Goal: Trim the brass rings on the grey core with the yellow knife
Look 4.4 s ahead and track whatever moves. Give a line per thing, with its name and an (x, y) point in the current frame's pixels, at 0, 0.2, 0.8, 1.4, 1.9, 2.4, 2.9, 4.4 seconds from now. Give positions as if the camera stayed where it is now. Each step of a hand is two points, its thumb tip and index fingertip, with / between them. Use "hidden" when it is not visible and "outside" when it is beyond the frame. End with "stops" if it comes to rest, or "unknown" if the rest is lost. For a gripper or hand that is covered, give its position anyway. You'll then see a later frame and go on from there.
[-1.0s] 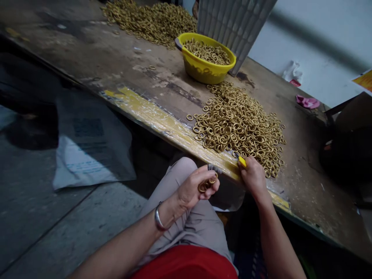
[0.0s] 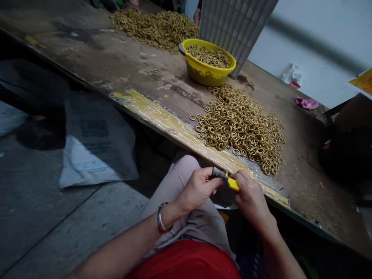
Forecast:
yellow utility knife: (233, 184) (232, 180) (239, 151) (240, 179) (240, 166) (245, 156) (235, 181) (245, 163)
handful of brass rings: hidden hidden (206, 180) (209, 181) (212, 185) (204, 178) hidden (204, 180)
brass ring: hidden hidden hidden (224, 175) (227, 182) hidden hidden hidden
left hand: (227, 180)/(222, 184) (225, 180)/(220, 185) (216, 169)/(216, 172) (226, 178)/(223, 179) (227, 185)/(220, 187) (215, 166)/(216, 172) (221, 184)/(225, 183) (215, 167)/(216, 171)
right hand: (239, 187)/(229, 183) (239, 179)/(233, 177) (236, 152)/(236, 156) (228, 175)/(224, 180) (245, 174)/(238, 170) (235, 156)/(238, 162) (226, 172)/(228, 179) (230, 160)/(231, 165)

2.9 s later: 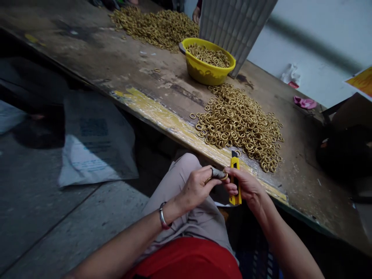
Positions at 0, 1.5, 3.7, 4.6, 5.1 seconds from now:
yellow utility knife: (235, 177) (244, 160) hidden (240, 164) (242, 160)
handful of brass rings: hidden (204, 176) hidden (214, 163) (210, 162)
left hand: (221, 180)/(225, 179) (215, 163)/(216, 168) unknown
right hand: (226, 168)/(228, 176) (230, 157)/(231, 162) unknown

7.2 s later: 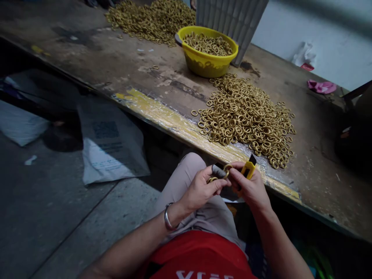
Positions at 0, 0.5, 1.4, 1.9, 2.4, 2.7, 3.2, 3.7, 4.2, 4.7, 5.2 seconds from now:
yellow utility knife: (247, 171) (244, 178) (232, 183) (244, 156) (240, 132) (243, 154) (237, 159) (233, 172) (233, 145) (251, 143) (240, 157)
handful of brass rings: (212, 181) (208, 194) (207, 184) (211, 182) (204, 173) (208, 169) (211, 171) hidden hidden hidden hidden
brass ring: (227, 169) (223, 180) (222, 178) (220, 180) hidden hidden hidden hidden hidden hidden hidden
brass ring: hidden hidden hidden hidden hidden (229, 152) (225, 164) (224, 164) hidden hidden hidden
brass ring: hidden hidden hidden hidden hidden hidden hidden hidden hidden (233, 145) (224, 158)
left hand: (229, 181)/(224, 180) (225, 178)/(220, 183) (224, 182)/(219, 184) (221, 183)/(218, 188) (211, 161)/(215, 166) (221, 159)/(218, 159) (224, 170)/(223, 172) (224, 169)/(221, 173) (231, 191)/(229, 184) (219, 153)/(219, 153) (222, 164)/(220, 165)
right hand: (231, 169)/(227, 168) (225, 183)/(226, 180) (239, 187)/(227, 178) (246, 160)/(240, 158) (231, 132)/(234, 138) (233, 151)/(238, 156) (227, 159)/(230, 167) (237, 170)/(233, 171) (233, 147)/(230, 146) (236, 144)/(238, 150) (226, 156)/(229, 165)

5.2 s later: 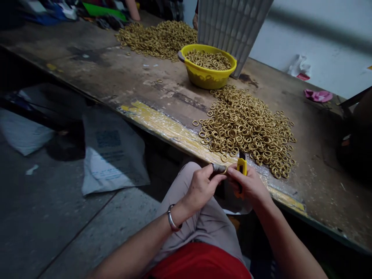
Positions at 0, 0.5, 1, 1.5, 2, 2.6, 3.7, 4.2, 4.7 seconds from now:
yellow utility knife: (241, 168) (230, 184) (229, 183) (224, 161) (236, 169) (230, 184) (236, 175) (230, 186) (245, 174)
brass ring: (225, 170) (221, 173) (223, 175) (214, 175) hidden hidden hidden hidden hidden
brass ring: (224, 158) (224, 158) (224, 158) (222, 165) (219, 174) (222, 175) hidden hidden hidden
left hand: (224, 175)/(222, 176) (224, 181)/(220, 184) (222, 184)/(221, 185) (215, 175)/(213, 179) (220, 173)/(216, 179) (224, 182)/(219, 183) (221, 179)/(220, 179) (222, 179)/(219, 185) (223, 181)/(219, 185)
right hand: (228, 168)/(230, 176) (234, 185)/(228, 184) (232, 180)/(229, 182) (231, 163)/(227, 164) (223, 171)/(227, 179) (233, 181)/(230, 183) (225, 168)/(228, 175) (237, 192)/(228, 186) (243, 174)/(242, 178)

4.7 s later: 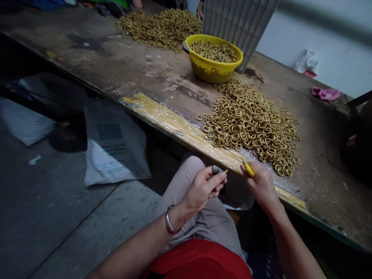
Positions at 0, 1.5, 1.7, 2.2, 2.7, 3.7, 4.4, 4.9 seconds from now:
yellow utility knife: (249, 170) (219, 163) (221, 182) (234, 187) (238, 194) (261, 191) (269, 149) (270, 188)
handful of brass rings: hidden (184, 175) (192, 178) (211, 186) (211, 202) (221, 249) (227, 178) (232, 187)
brass ring: hidden (198, 168) (207, 172) (226, 179) (227, 194) hidden hidden hidden
left hand: (228, 175)/(223, 179) (199, 171)/(199, 175) (208, 176)/(204, 181) (227, 187)/(225, 189) (230, 202)/(224, 206) (236, 238)/(223, 241) (240, 163)/(235, 172) (254, 187)/(244, 191)
right hand: (246, 169)/(245, 174) (215, 163)/(209, 163) (221, 179)/(213, 178) (232, 181)/(230, 181) (241, 193)/(233, 191) (257, 188)/(256, 195) (260, 149)/(257, 152) (252, 186)/(249, 190)

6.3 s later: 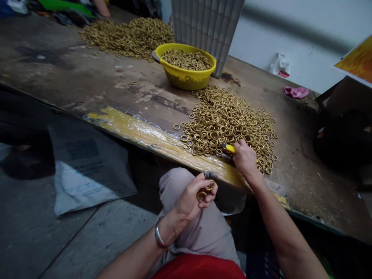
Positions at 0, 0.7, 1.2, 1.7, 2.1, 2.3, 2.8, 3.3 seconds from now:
yellow utility knife: (230, 149) (241, 162) (236, 180) (228, 187) (238, 177) (234, 184) (234, 184) (226, 190)
handful of brass rings: (205, 192) (203, 186) (206, 188) (204, 188) (205, 193) (201, 194) (196, 194) (201, 191)
brass ring: hidden (225, 165) (221, 178) (219, 181) (221, 188) (217, 185) (214, 187) (215, 183)
left hand: (214, 181)/(212, 183) (218, 184)/(218, 182) (221, 186)/(221, 184) (218, 187)/(214, 191) (221, 194)/(219, 197) (219, 196)/(215, 195) (214, 191)/(213, 191) (215, 190)/(211, 192)
right hand: (238, 151)/(234, 149) (228, 163)/(230, 160) (221, 174)/(222, 177) (234, 188)/(226, 184) (227, 177)/(224, 181) (219, 183)/(219, 180) (216, 185)/(217, 184) (229, 189)/(221, 187)

